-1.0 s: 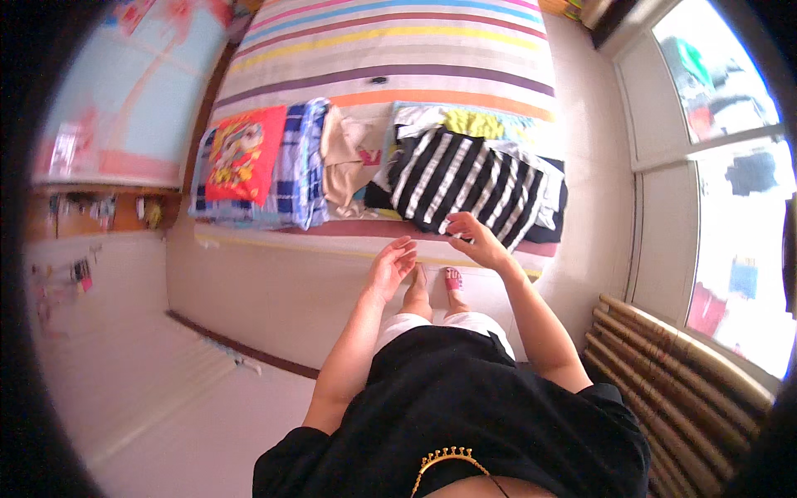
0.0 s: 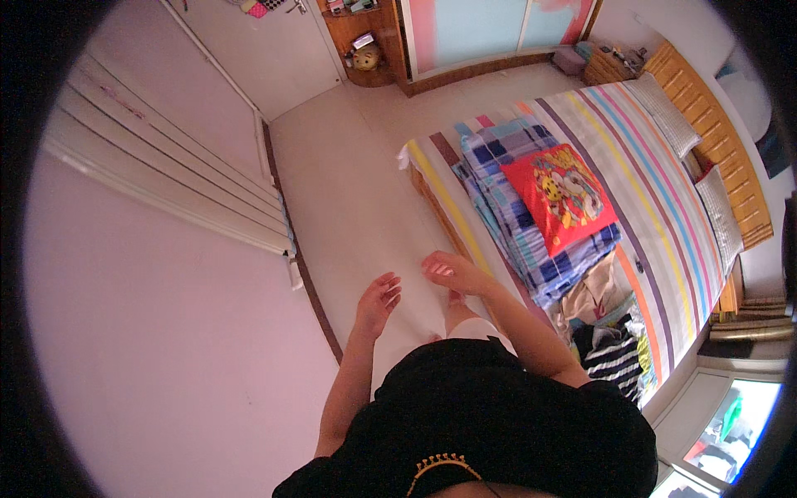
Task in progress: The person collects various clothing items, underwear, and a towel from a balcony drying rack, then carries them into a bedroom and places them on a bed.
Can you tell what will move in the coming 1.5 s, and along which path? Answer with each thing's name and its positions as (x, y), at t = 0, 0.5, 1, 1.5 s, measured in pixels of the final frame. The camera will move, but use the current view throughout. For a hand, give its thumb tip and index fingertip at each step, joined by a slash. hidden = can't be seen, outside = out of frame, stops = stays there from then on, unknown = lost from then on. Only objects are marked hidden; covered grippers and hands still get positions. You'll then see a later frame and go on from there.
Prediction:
left hand: (385, 285)/(391, 274) (360, 164)/(365, 159) (326, 97)/(332, 93) (327, 61)/(333, 59)
right hand: (430, 278)/(425, 268) (392, 156)/(387, 150) (355, 87)/(352, 85) (352, 58)/(351, 57)

